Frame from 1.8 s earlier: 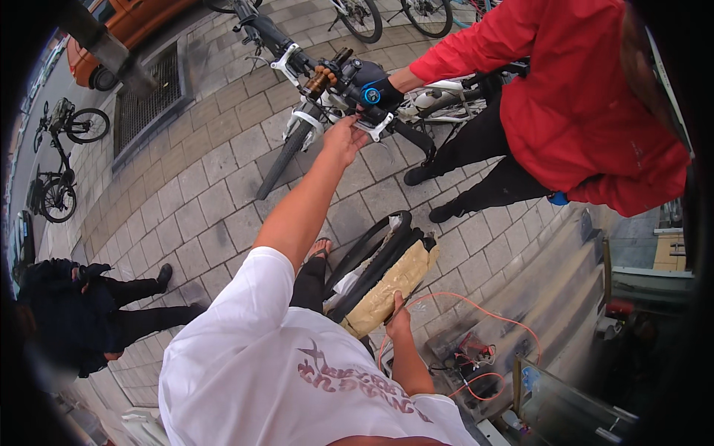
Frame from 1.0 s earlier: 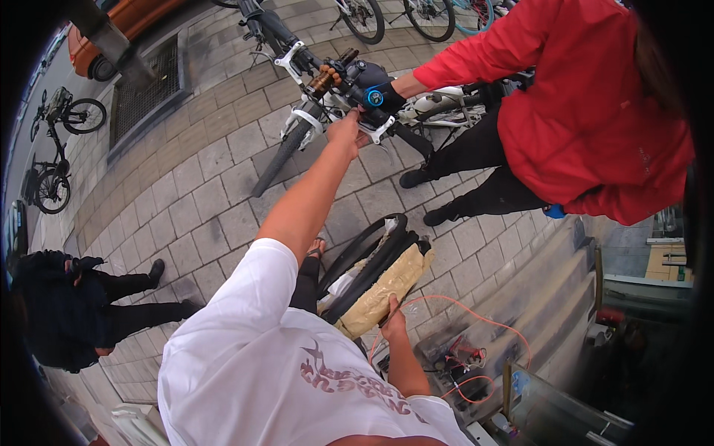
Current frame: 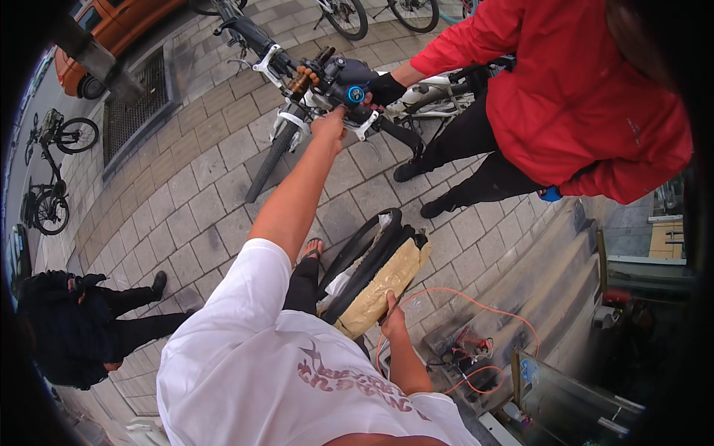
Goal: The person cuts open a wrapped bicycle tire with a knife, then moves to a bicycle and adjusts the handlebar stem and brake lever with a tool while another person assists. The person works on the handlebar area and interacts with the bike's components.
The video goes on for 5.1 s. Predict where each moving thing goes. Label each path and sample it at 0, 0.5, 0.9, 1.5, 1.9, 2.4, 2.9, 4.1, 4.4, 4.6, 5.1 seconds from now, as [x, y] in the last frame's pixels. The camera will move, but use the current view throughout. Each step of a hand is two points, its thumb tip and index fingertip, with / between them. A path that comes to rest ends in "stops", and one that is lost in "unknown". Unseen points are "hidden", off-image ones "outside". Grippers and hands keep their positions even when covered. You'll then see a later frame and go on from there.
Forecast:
bundle of bicycle tires in tan wrapping: [376, 277] [375, 275] [375, 275] [375, 275] [374, 274] [374, 274] [374, 275] [377, 276] [381, 295] [381, 301] [368, 306]
left hand: [345, 106]/[343, 114] [342, 106]/[344, 112] [341, 107]/[342, 110] [342, 107]/[341, 112] [343, 104]/[342, 113] [340, 106]/[341, 111] [341, 105]/[343, 113] [355, 289]/[346, 276] [358, 307]/[348, 305] [357, 317]/[343, 311] [344, 325]/[330, 317]

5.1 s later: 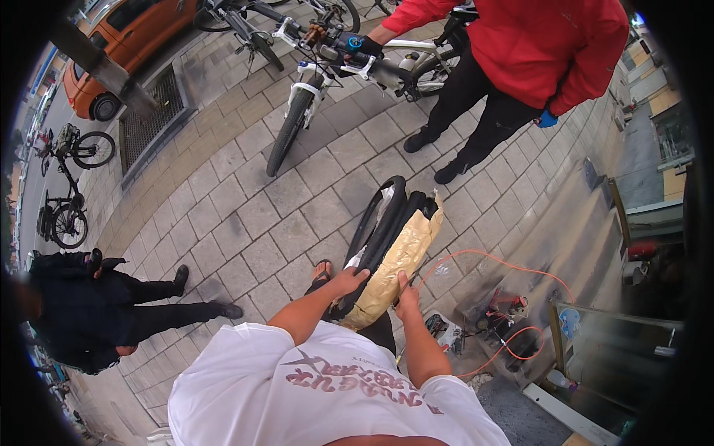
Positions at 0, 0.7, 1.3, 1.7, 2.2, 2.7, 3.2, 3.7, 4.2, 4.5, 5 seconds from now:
bundle of bicycle tires in tan wrapping: [393, 254] [381, 237] [393, 243] [389, 243] [372, 234] [358, 235] [365, 271] [351, 379] [367, 429] [388, 425] [404, 419]
large metal scissors: hidden [412, 267] [422, 259] [419, 245] [410, 237] [386, 252] [407, 328] [394, 433] outside outside outside
left hand: [369, 274]/[355, 272] [349, 242]/[342, 240] [353, 71]/[360, 68] [361, 61]/[382, 50] [363, 156]/[359, 134] [362, 212]/[359, 225] [389, 302]/[379, 308] [389, 420]/[372, 417] outside outside [406, 414]/[408, 401]
right hand: [402, 273]/[399, 279] [401, 259]/[401, 273] [410, 254]/[411, 268] [405, 245]/[406, 259] [394, 233]/[400, 253] [372, 245]/[374, 259] [390, 331]/[393, 331] [384, 435]/[384, 435] outside outside outside

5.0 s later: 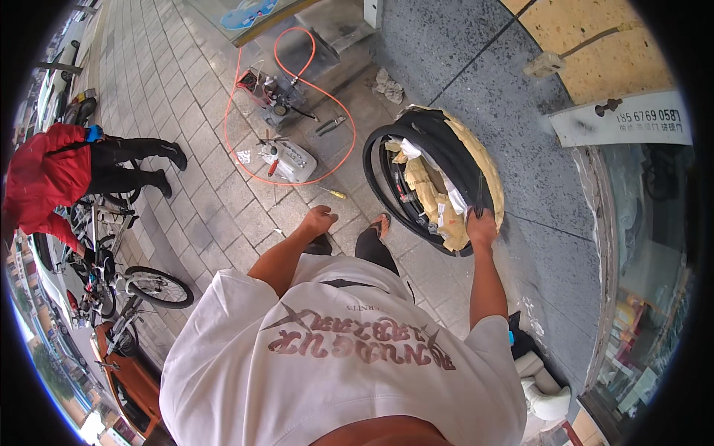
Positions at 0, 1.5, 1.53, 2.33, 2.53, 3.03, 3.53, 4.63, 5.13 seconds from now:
bundle of bicycle tires in tan wrapping: [435, 178] [451, 176] [451, 176] [451, 176] [451, 176] [451, 176] hidden hidden hidden
silver hex key: hidden [275, 197] [275, 197] [275, 197] [283, 198] [286, 239] [194, 205] [104, 236] [104, 271]
left hand: [336, 218]/[328, 210] [300, 286]/[307, 291] [301, 285]/[308, 291] [301, 276]/[295, 278] [298, 275]/[292, 278] [289, 265]/[293, 268] [241, 295]/[246, 297] [163, 296]/[171, 296] [107, 285]/[113, 286]
right hand: [471, 207]/[479, 214] [349, 79]/[356, 77] [345, 89]/[352, 87] [279, 192]/[279, 191] [286, 189]/[286, 189] [294, 236]/[301, 236] [201, 204]/[208, 203] [107, 235]/[112, 234] [106, 269]/[111, 268]

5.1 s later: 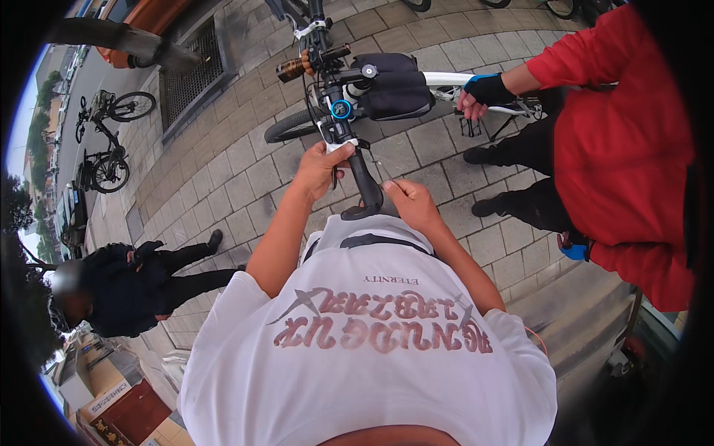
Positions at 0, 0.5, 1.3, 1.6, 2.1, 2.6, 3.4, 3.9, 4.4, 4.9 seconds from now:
silver hex key: [386, 174] [381, 142] [384, 164] [381, 141] [381, 141] [388, 140] [380, 122] [378, 128] [392, 169] [384, 166]
left hand: [353, 147]/[347, 146] [354, 139]/[346, 145] [362, 138]/[348, 143] [363, 137]/[348, 141] [366, 135]/[346, 135] [368, 138]/[350, 136] [365, 138]/[347, 136] [370, 140]/[350, 136] [361, 135]/[350, 140] [361, 134]/[352, 139]
right hand: [389, 183]/[388, 195] [386, 153]/[376, 155] [382, 152]/[376, 151] [385, 153]/[378, 152] [385, 156]/[383, 147] [388, 153]/[396, 156] [379, 117]/[382, 111] [387, 131]/[387, 125] [385, 133]/[385, 147] [380, 128]/[378, 145]

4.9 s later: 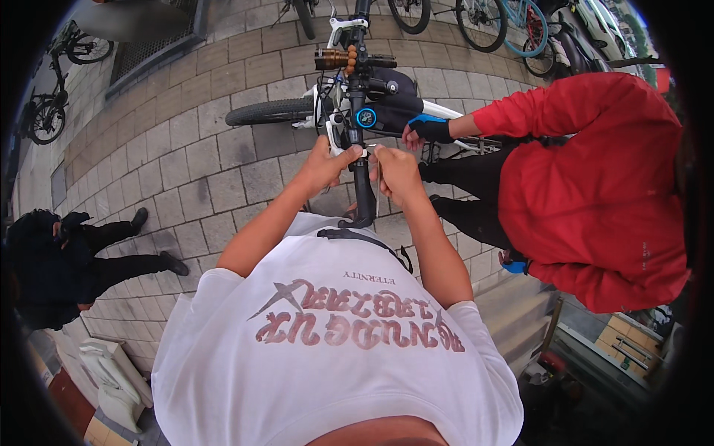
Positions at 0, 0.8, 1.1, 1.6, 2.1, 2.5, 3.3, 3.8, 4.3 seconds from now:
silver hex key: [377, 184] [379, 163] [375, 141] [377, 141] [378, 131] [379, 129] [381, 131] [377, 141] [376, 146]
right hand: [379, 146]/[370, 161] [378, 180]/[378, 175] [389, 145]/[392, 142] [388, 132]/[393, 131] [379, 112]/[387, 112] [378, 111]/[385, 111] [378, 125]/[384, 124] [382, 150]/[387, 138] [382, 150]/[386, 143]

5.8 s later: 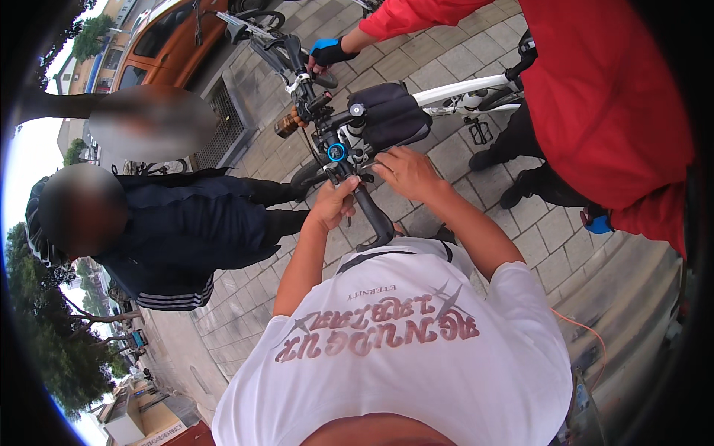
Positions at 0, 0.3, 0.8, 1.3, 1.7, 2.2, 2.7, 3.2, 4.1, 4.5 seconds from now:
silver hex key: [369, 165] [369, 164] [369, 165] [377, 164] [378, 163] [390, 154] [390, 166] [391, 164] hidden hidden
left hand: [355, 177]/[357, 184] [349, 178]/[359, 183] [346, 177]/[363, 181] [348, 178]/[358, 183] [347, 178]/[353, 184] [339, 175]/[352, 181] [329, 173]/[349, 178] [344, 178]/[356, 181] stops
right hand: [379, 169]/[381, 161] [379, 169]/[379, 160] [381, 166]/[379, 158] [374, 169]/[377, 180] [373, 170]/[377, 181] [382, 164]/[379, 176] [387, 171]/[389, 182] [380, 172]/[381, 185] stops

